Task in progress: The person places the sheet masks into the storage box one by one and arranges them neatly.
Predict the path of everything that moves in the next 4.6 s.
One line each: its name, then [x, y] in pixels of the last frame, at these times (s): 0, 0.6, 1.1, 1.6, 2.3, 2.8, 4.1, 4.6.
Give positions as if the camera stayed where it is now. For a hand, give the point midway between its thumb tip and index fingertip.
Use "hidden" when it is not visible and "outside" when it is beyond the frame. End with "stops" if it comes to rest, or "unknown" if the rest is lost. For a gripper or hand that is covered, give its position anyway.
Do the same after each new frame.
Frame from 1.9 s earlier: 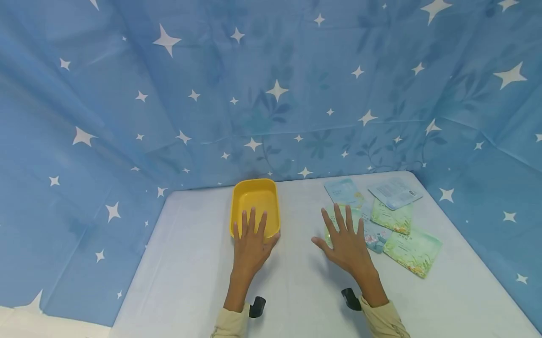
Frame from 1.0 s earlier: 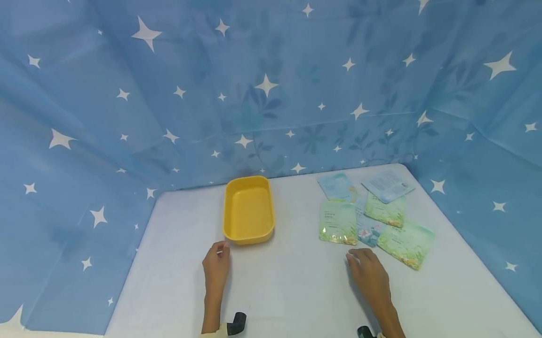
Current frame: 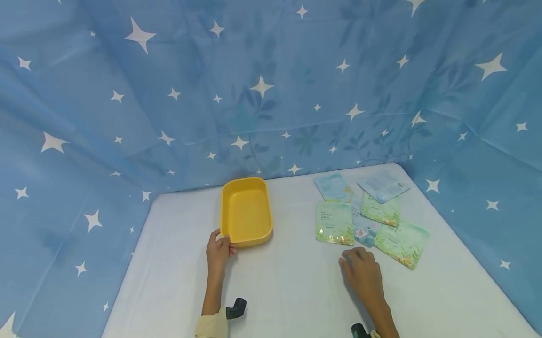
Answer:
yellow plastic storage box: [247, 212] [268, 230] [275, 241] stops
left hand: [228, 233] [247, 254] [254, 264] [268, 259] [273, 261] [267, 258] stops
right hand: [347, 259] [348, 259] [347, 258] [347, 256] [349, 251] [358, 240] [354, 232] [355, 233]

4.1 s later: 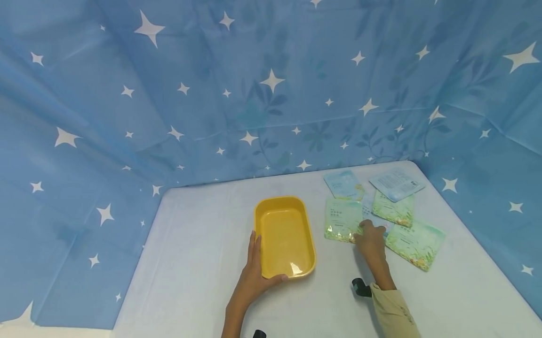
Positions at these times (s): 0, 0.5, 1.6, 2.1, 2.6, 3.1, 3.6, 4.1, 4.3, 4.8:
green sheet mask packet: [344, 220] [345, 223] [343, 224] [344, 223] [341, 224] [338, 225] [334, 231] [336, 229] [337, 219] [325, 198]
right hand: [364, 231] [366, 233] [369, 229] [368, 227] [363, 227] [361, 224] [353, 223] [357, 215] [360, 205] [349, 186]

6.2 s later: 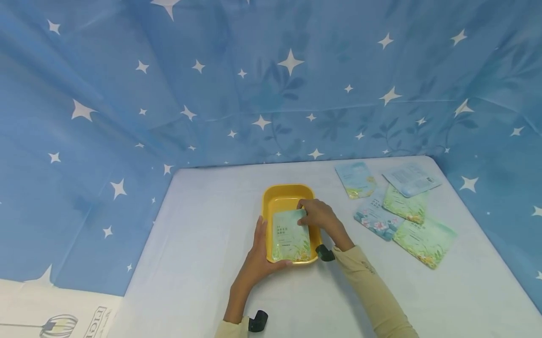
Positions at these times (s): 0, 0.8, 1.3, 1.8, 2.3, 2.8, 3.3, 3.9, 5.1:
right hand: [302, 218] [302, 216] [302, 215] [311, 205] [358, 201] [406, 213] [423, 219] [423, 221] [432, 220]

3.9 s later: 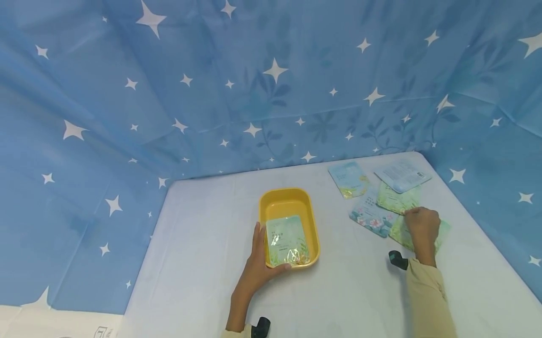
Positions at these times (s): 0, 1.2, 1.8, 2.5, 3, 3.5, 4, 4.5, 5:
green sheet mask packet: [400, 198] [401, 200] [406, 207] [420, 206] [411, 205] [370, 205] [326, 208] [302, 224] [299, 229]
right hand: [416, 215] [425, 214] [435, 221] [455, 213] [452, 203] [405, 191] [357, 194] [325, 211] [321, 218]

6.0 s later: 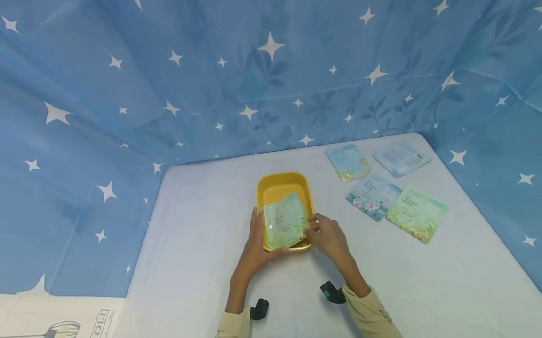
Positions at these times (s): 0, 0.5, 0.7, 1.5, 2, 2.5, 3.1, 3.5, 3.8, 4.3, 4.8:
right hand: [311, 226] [306, 235] [305, 239] [308, 232] [324, 216] [335, 213] [383, 205] [423, 217] [432, 222] [438, 220] [439, 222]

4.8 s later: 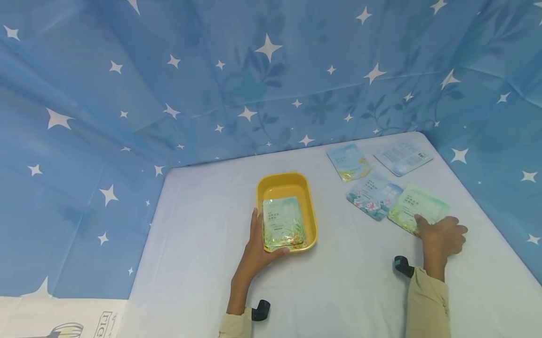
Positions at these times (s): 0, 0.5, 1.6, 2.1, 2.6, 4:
green sheet mask packet: [419, 212] [419, 213] [427, 213] [391, 203] [349, 203] [284, 223]
right hand: [441, 221] [443, 220] [460, 214] [415, 203] [369, 199] [306, 216]

